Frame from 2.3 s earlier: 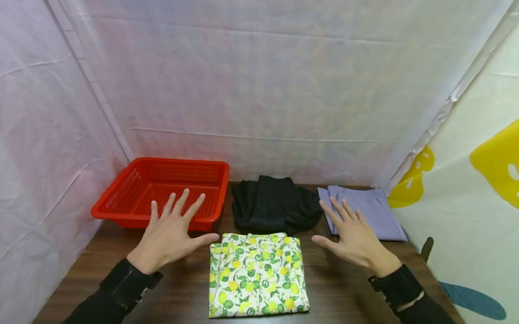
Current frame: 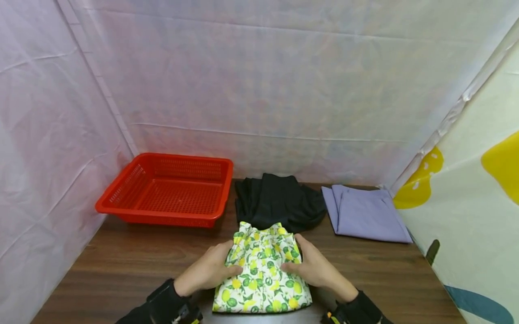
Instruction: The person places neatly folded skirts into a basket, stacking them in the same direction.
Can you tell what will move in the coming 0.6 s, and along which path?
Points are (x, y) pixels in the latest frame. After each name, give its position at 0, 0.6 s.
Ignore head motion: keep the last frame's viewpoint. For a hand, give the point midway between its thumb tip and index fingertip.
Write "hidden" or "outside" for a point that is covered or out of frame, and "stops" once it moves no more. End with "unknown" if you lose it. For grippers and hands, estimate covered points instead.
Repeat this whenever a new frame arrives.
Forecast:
lemon print skirt: (261, 269) (260, 238)
left hand: (241, 254) (237, 222)
right hand: (286, 246) (286, 218)

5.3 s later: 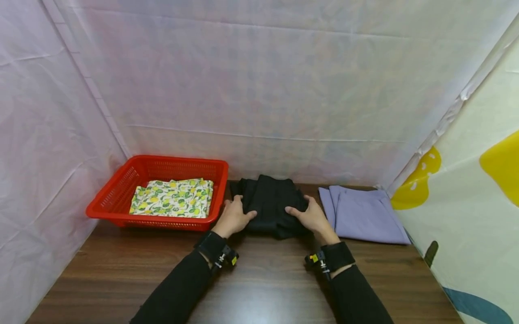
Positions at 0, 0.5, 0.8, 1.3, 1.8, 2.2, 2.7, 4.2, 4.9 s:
black pleated skirt: (272, 207) (271, 217) (273, 220) (274, 216) (270, 201) (247, 187) (210, 177) (172, 192) (172, 192)
left hand: (246, 203) (251, 210) (255, 210) (256, 205) (249, 192) (225, 178) (190, 168) (185, 180) (209, 192)
right hand: (294, 199) (284, 210) (283, 214) (285, 208) (281, 195) (258, 182) (225, 170) (230, 188) (277, 200)

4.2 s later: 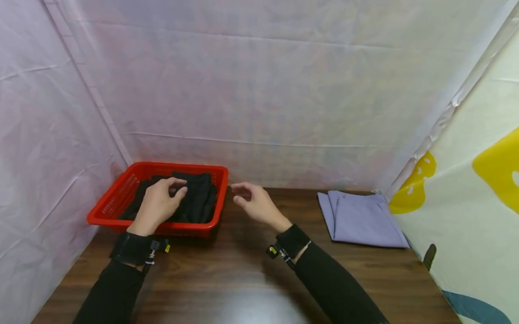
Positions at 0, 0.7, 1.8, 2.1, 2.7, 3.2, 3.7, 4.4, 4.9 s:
lavender skirt: (361, 219) (361, 219) (361, 219) (356, 219) (328, 222) (316, 225) (309, 227) (290, 232) (277, 237)
left hand: (186, 186) (210, 197) (264, 218) (274, 225) (292, 238) (292, 243) (285, 246) (264, 251) (249, 249)
right hand: (231, 193) (276, 204) (321, 216) (316, 214) (302, 214) (293, 218) (300, 213) (313, 221) (302, 227)

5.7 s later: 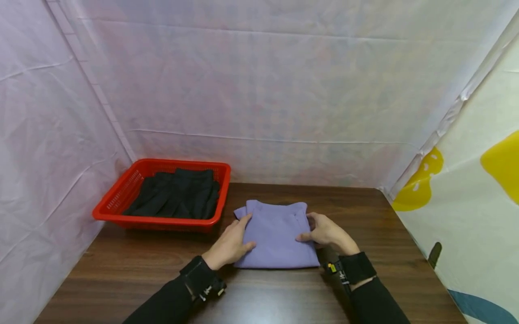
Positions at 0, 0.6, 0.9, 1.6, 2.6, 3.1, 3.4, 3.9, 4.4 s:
lavender skirt: (276, 235) (277, 236) (276, 236) (276, 229) (259, 202) (232, 189) (213, 184) (189, 185) (179, 186)
left hand: (253, 228) (256, 231) (256, 231) (255, 223) (236, 193) (212, 179) (195, 174) (170, 174) (159, 172)
right hand: (299, 226) (291, 223) (291, 223) (293, 217) (279, 191) (255, 179) (237, 176) (212, 179) (205, 183)

